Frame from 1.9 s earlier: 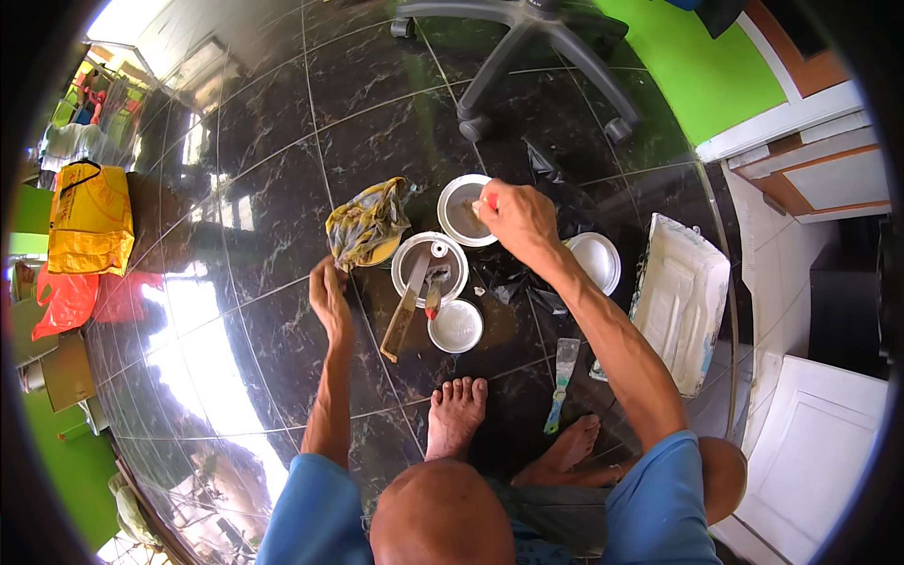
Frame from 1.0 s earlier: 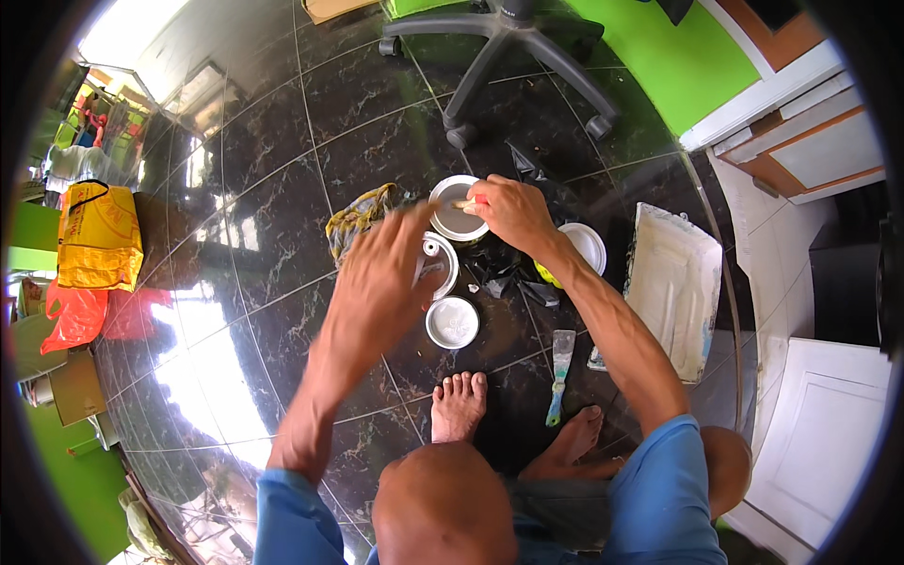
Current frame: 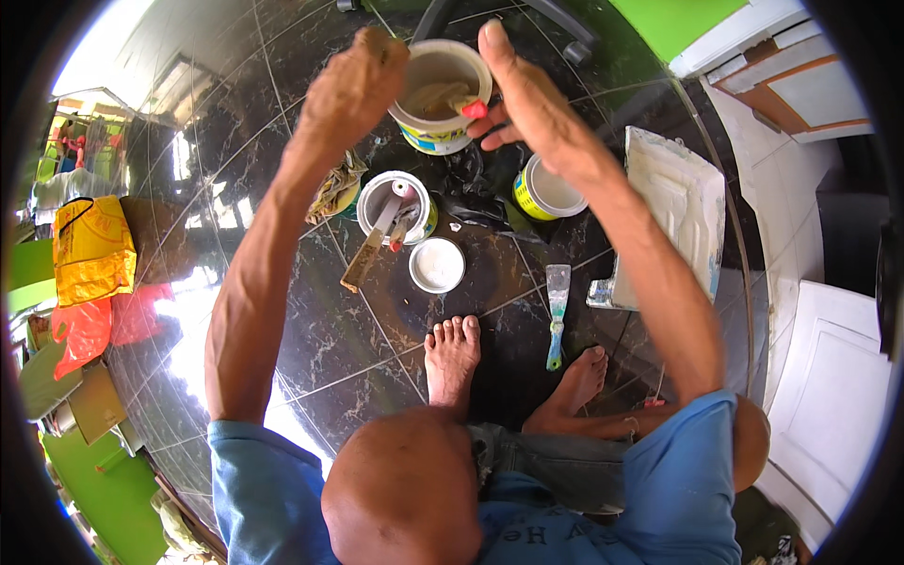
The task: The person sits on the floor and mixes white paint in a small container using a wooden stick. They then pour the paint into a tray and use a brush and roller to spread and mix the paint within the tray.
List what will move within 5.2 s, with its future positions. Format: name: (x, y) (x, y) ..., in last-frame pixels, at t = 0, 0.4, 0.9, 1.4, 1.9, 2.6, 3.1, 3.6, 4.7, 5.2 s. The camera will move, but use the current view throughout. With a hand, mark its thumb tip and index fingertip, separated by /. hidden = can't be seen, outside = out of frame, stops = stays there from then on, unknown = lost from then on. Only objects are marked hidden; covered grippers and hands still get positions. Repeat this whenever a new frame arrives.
open can of white paint: (438, 93) (513, 152) (489, 288) (494, 277) (499, 271) (499, 268) hidden hidden hidden hidden
wooden paintbrush with red tip: (455, 102) (550, 172) (506, 300) (512, 285) (504, 283) (513, 268) (511, 266) (502, 275) stops
left hand: (392, 66)/(384, 52) (428, 121)/(410, 89) (443, 300)/(441, 258) (496, 323)/(462, 259) (511, 309)/(476, 249) (506, 307)/(477, 248) unknown
right hand: (498, 30)/(458, 81) (633, 60)/(539, 136) (531, 270)/(516, 257) (517, 335)/(518, 292) (515, 301)/(522, 294) (519, 268)/(524, 259) (520, 276)/(520, 262) (525, 292)/(522, 282) (522, 283)/(524, 280) (520, 276)/(517, 263)

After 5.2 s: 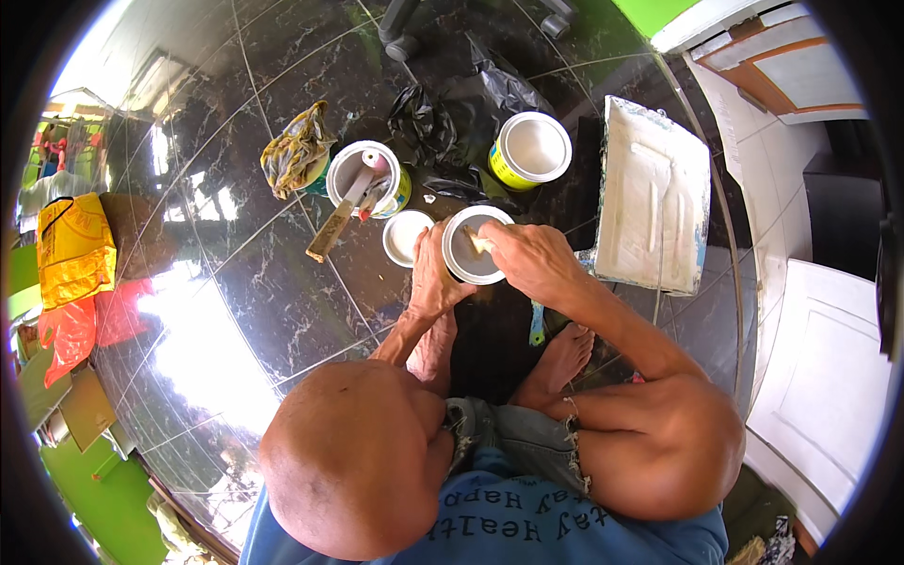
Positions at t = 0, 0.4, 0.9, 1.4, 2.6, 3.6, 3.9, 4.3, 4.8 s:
wooden paintbrush with red tip: (479, 242) (480, 231) (479, 230) (482, 230) (508, 260) (518, 236) (527, 243) (522, 254) (526, 260)
right hand: (495, 247)/(491, 234) (493, 250)/(485, 230) (495, 250)/(492, 234) (501, 254)/(497, 236) (552, 272)/(545, 266) (567, 237)/(559, 222) (562, 242)/(549, 226) (558, 267)/(559, 257) (553, 265)/(565, 259)

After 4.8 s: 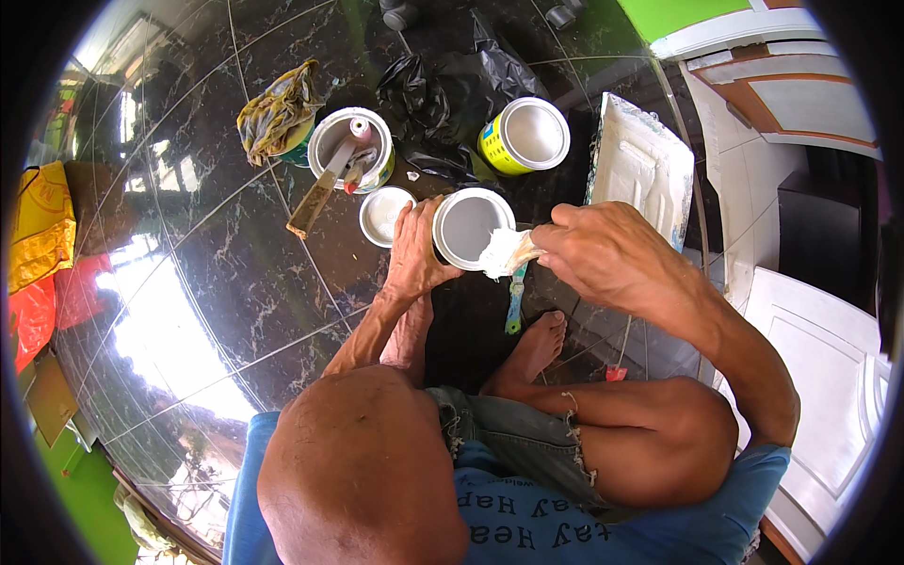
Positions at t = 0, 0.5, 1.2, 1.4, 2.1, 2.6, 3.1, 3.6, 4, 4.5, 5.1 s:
wooden paintbrush with red tip: (523, 249) (535, 244) (526, 255) (529, 254) (501, 224) (502, 256) (510, 258) (528, 249) (524, 240) (545, 249) (545, 246)
right hand: (551, 256)/(562, 251) (575, 252)/(568, 232) (554, 265)/(568, 262) (558, 264)/(569, 256) (552, 260)/(542, 245) (540, 277)/(538, 271) (564, 272)/(552, 265) (593, 252)/(569, 234) (563, 252)/(562, 245) (582, 252)/(584, 247) (586, 238)/(590, 256)

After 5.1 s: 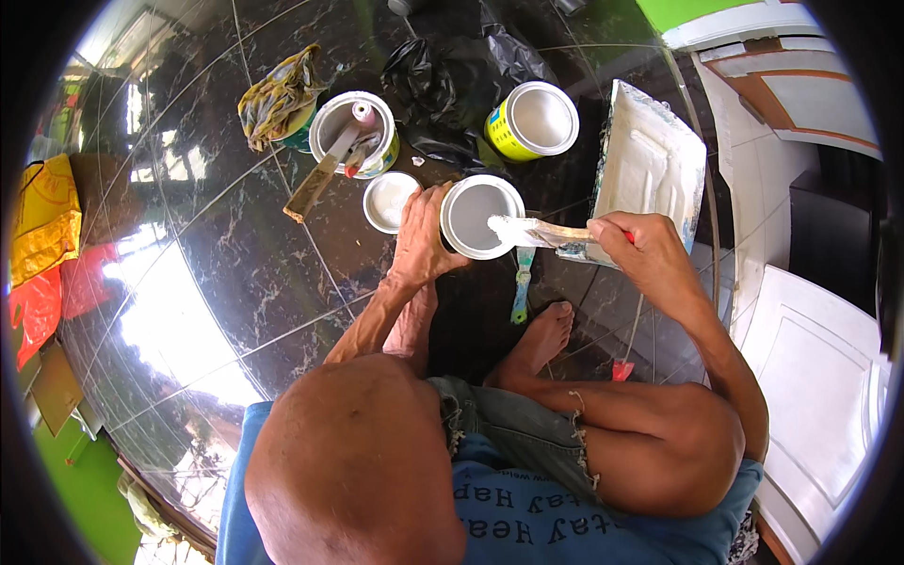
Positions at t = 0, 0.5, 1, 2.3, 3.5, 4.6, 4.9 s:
open can of white paint: (482, 218) (470, 216) (467, 232) (599, 195) (648, 129) (665, 126) (660, 124)
wooden paintbrush with red tip: (554, 233) (647, 223) (609, 243) stops
long-handled mini paint roller: (638, 305) (638, 305) (638, 305) (638, 305) (714, 276) (658, 287) (654, 281)
left hand: (468, 255)/(449, 186) (459, 253)/(442, 187) (466, 272)/(442, 194) (552, 238)/(595, 129) (600, 158)/(658, 75) (614, 148)/(677, 76) (611, 148)/(673, 73)
right hand: (597, 226)/(600, 245) (675, 258)/(663, 257) (621, 288)/(632, 269) (607, 385)/(618, 360) (597, 390)/(608, 352) (598, 395)/(612, 373) (561, 389)/(567, 365)

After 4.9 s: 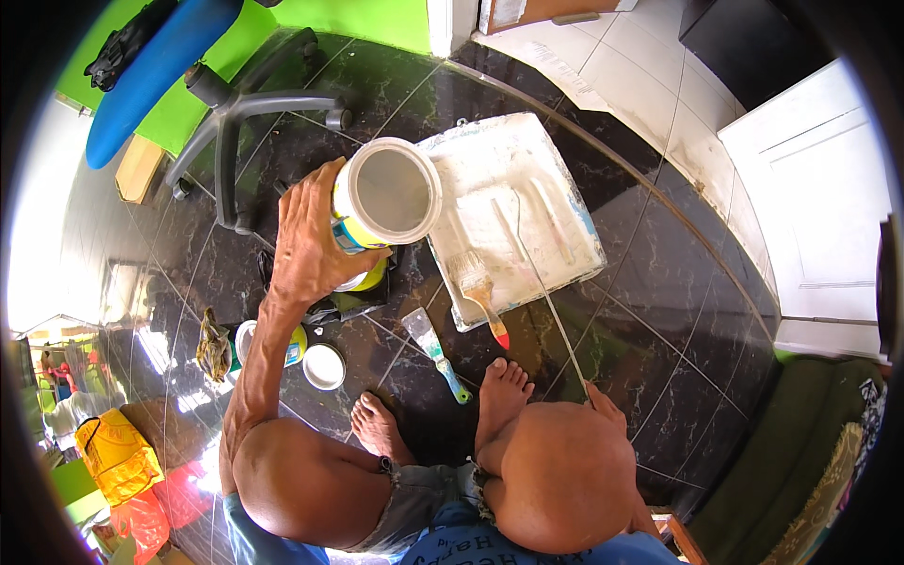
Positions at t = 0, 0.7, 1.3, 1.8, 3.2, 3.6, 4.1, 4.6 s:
open can of white paint: (387, 195) (384, 192) (350, 238) (359, 352) (388, 373) (382, 357) stops
putty knife with blue-green handle: (438, 356) (438, 356) (438, 356) (438, 356) (461, 386) (467, 397) (588, 294) (537, 142)
left hand: (376, 250)/(342, 160) (380, 251)/(337, 160) (373, 308)/(318, 218) (377, 401)/(336, 355) (339, 479)/(319, 474) (343, 474)/(329, 469) (414, 421)/(413, 409) (473, 356)/(459, 340)
right hand: (536, 436)/(528, 413) (525, 458)/(510, 440) (517, 467)/(504, 456) (518, 472)/(511, 467) (485, 482)/(475, 470) (475, 469)/(462, 456) (520, 307)/(504, 283) (518, 148)/(511, 137)

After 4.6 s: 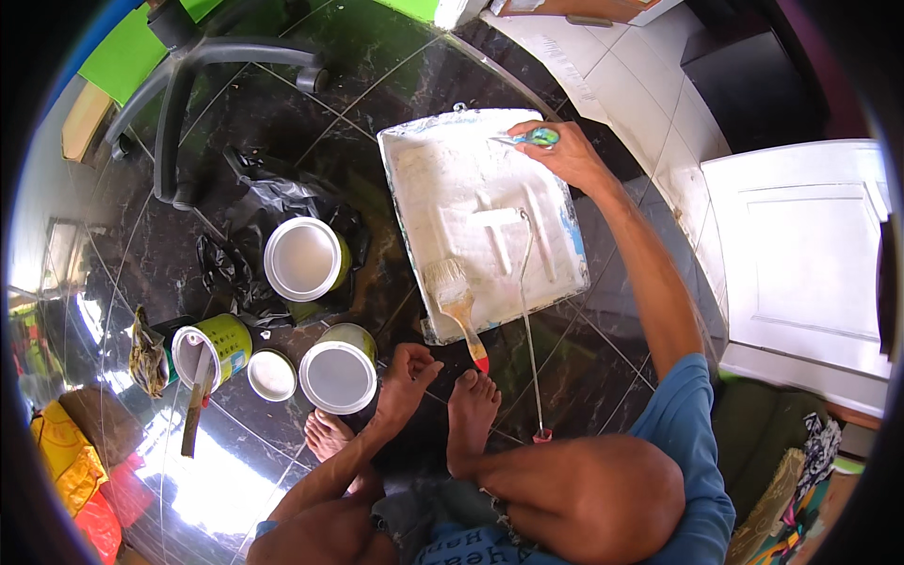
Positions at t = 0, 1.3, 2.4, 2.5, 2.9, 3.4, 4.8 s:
putty knife with blue-green handle: (525, 138) (533, 143) (518, 122) (502, 129) (517, 120) (486, 123) (463, 144)
left hand: (438, 367)/(423, 348) (445, 348)/(434, 348) (448, 346)/(429, 335) stops
right hand: (521, 148)/(514, 134) (525, 151)/(522, 144) (498, 131)/(511, 135) (485, 136)/(500, 141) (493, 130)/(506, 130) (462, 138)/(470, 137) (452, 160)/(442, 152)

